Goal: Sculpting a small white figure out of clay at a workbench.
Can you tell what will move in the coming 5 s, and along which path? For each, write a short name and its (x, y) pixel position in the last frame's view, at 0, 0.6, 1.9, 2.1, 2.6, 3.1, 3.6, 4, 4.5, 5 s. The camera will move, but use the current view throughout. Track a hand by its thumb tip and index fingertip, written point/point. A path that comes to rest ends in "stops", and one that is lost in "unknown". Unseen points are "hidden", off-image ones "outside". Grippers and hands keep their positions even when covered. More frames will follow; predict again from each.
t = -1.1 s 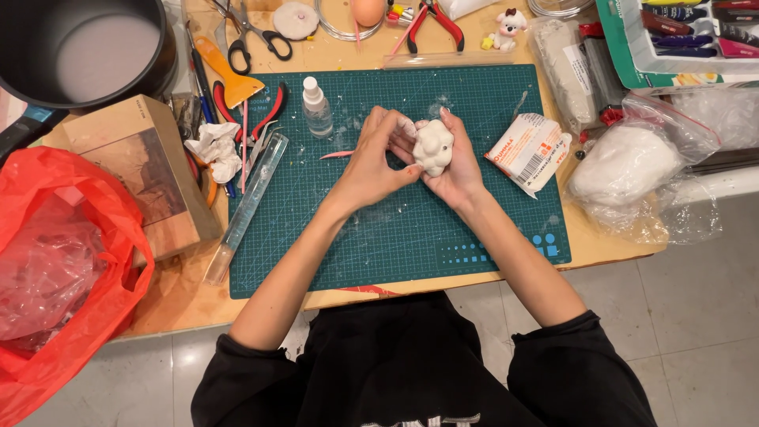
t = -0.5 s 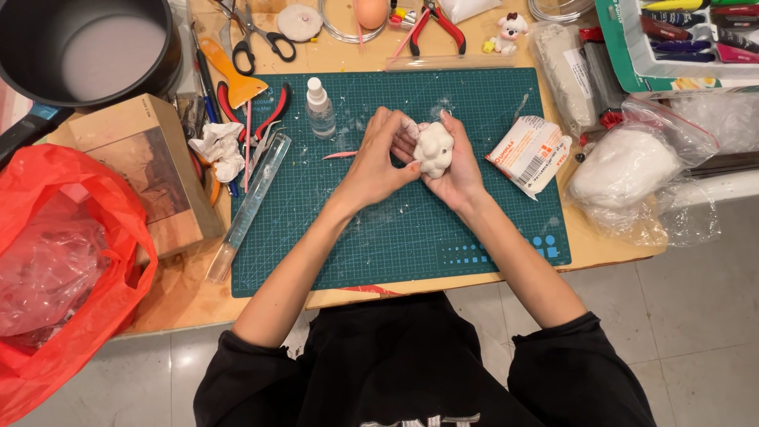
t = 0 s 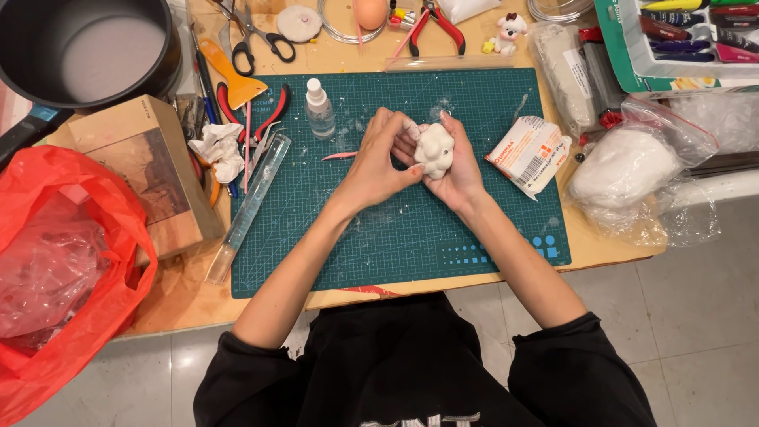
white clay figure: (434, 151) (441, 149) (435, 146) (435, 147) (434, 137) (428, 138) (432, 142) (419, 167) (422, 167) (410, 141)
pink sculpting tool: (342, 155) (345, 155) (348, 141) (349, 140) (350, 142) (348, 143) (345, 142) (341, 143) (340, 141) (360, 162)
left hand: (421, 172)/(411, 134) (431, 165)/(420, 142) (431, 146)/(424, 137) (431, 141)/(421, 139) (433, 149)/(426, 125) (434, 162)/(423, 111) (421, 158)/(413, 113) (422, 156)/(419, 139) (419, 164)/(426, 152) (402, 130)/(401, 107)
right hand: (447, 112)/(413, 126) (453, 112)/(427, 126) (455, 115)/(426, 123) (453, 115)/(422, 125) (465, 114)/(427, 113) (461, 121)/(427, 114) (463, 116)/(425, 117) (436, 125)/(394, 145) (440, 121)/(397, 152) (430, 132)/(410, 131)

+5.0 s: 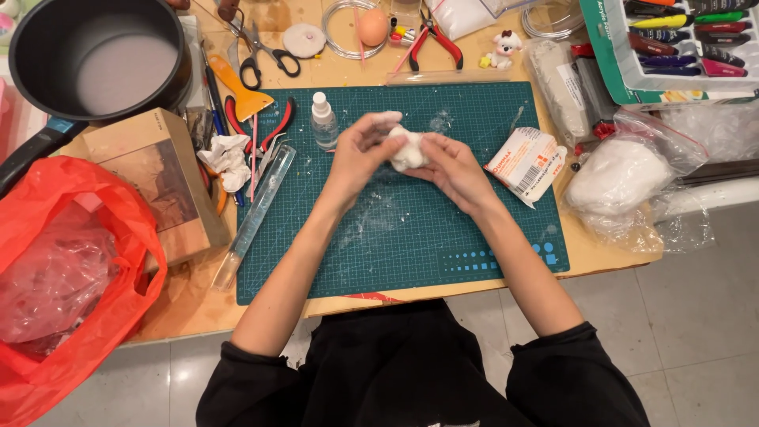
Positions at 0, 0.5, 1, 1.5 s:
pink sculpting tool: (358, 170) (375, 187) (375, 188) (380, 183)

